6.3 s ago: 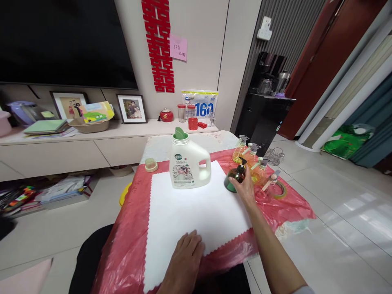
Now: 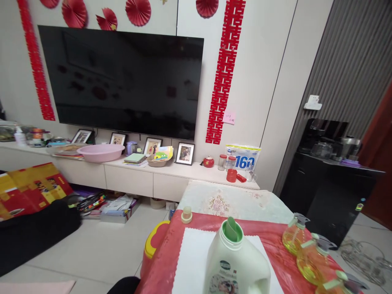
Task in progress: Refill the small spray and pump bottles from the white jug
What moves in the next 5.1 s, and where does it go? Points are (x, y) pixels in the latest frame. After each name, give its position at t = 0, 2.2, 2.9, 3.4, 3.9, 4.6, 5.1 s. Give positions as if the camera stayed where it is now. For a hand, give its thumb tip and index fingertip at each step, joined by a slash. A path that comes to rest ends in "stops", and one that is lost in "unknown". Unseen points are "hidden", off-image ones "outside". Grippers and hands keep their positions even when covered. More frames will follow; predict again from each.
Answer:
dark green round bottle: hidden hidden (267, 238) (260, 230) (255, 225) (259, 218) (260, 215)
black pump head with tube: hidden (181, 280) outside stops

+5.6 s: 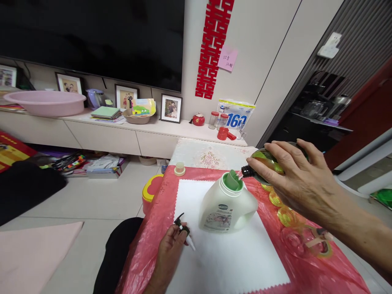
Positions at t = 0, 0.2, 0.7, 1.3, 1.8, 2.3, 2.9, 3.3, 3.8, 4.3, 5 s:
dark green round bottle: (266, 165) (266, 163) (264, 159) (262, 158) (262, 159) (290, 196) (230, 263) (216, 263) (206, 263) (204, 262) (203, 265)
black pump head with tube: (183, 227) (183, 227) (183, 227) (183, 226) (182, 227) (180, 224) (166, 214) (181, 224) (190, 236) (191, 240) (190, 250)
left hand: (185, 229)/(184, 227) (186, 230)/(183, 228) (186, 230)/(184, 228) (186, 229)/(184, 228) (186, 230)/(183, 228) (184, 226)/(183, 223) (172, 217)/(168, 215) (186, 231)/(180, 221) (196, 248)/(194, 233) (198, 252)/(195, 237) (199, 260)/(195, 242)
right hand: (277, 169)/(256, 161) (275, 167)/(256, 162) (271, 165)/(249, 162) (271, 168)/(242, 167) (272, 168)/(243, 166) (285, 212)/(280, 176) (233, 280)/(225, 237) (219, 283)/(213, 236) (204, 286)/(206, 233) (199, 288)/(206, 235) outside/(208, 237)

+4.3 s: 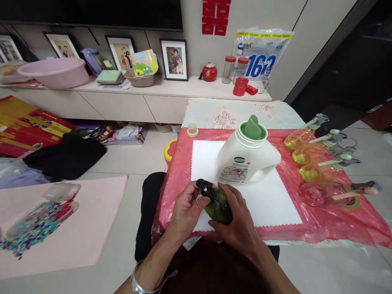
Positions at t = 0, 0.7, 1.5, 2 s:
dark green round bottle: (219, 205) (218, 207) (222, 215) (222, 214)
black pump head with tube: (205, 189) (205, 195) (211, 197) (218, 203)
left hand: (212, 197)/(209, 186) (214, 203)/(210, 190) (215, 209)/(213, 193) (218, 214)/(217, 196)
right hand: (215, 221)/(220, 185) (213, 227)/(222, 187) (207, 241)/(225, 191) (210, 235)/(228, 191)

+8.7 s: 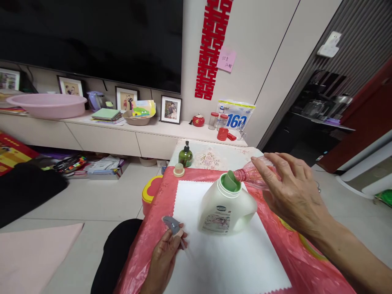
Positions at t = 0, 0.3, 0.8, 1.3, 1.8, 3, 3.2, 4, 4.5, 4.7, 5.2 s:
clear pink spray bottle: (257, 174) (257, 170) (261, 165) (263, 160) (265, 157) (241, 273) (233, 272) (213, 274) (211, 275) stops
grey and pink trigger spray head: (173, 225) (173, 225) (174, 225) (173, 225) (173, 225) (162, 218) (164, 220) (190, 237) (188, 236) stops
left hand: (179, 236)/(182, 226) (179, 235)/(182, 226) (179, 235)/(182, 226) (178, 235)/(182, 226) (178, 235)/(181, 226) (170, 224)/(171, 218) (176, 227)/(176, 218) (201, 257)/(202, 239) (201, 248)/(198, 237) (200, 250)/(196, 240) (200, 253)/(195, 239)
right hand: (269, 179)/(258, 161) (270, 175)/(258, 159) (276, 170)/(258, 156) (278, 163)/(259, 153) (267, 165)/(248, 158) (247, 286)/(236, 248) (241, 288)/(230, 249) (211, 292)/(216, 245) (205, 293)/(213, 248) (205, 291)/(213, 247) outside/(212, 248)

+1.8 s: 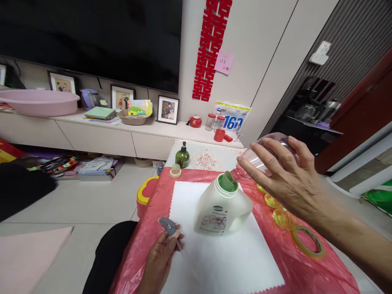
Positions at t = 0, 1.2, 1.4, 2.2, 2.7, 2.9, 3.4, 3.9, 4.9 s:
clear pink spray bottle: (260, 158) (237, 272) (229, 272) (210, 275) (207, 276) (206, 275) (205, 277) (204, 280) (200, 289)
grey and pink trigger spray head: (169, 227) (159, 219) (161, 221) (187, 238) (185, 236) (185, 235) (187, 235) (188, 242) (181, 239)
left hand: (174, 237)/(178, 227) (166, 225)/(168, 219) (173, 229)/(172, 219) (198, 257)/(199, 240) (198, 248)/(195, 238) (197, 250)/(193, 241) (197, 253)/(192, 240) (199, 256)/(194, 237) (192, 259)/(195, 242)
right hand: (262, 166)/(244, 159) (243, 285)/(232, 248) (237, 288)/(226, 249) (207, 293)/(212, 245) outside/(210, 248) (201, 292)/(210, 247) outside/(208, 249) outside/(206, 246) outside/(201, 249)

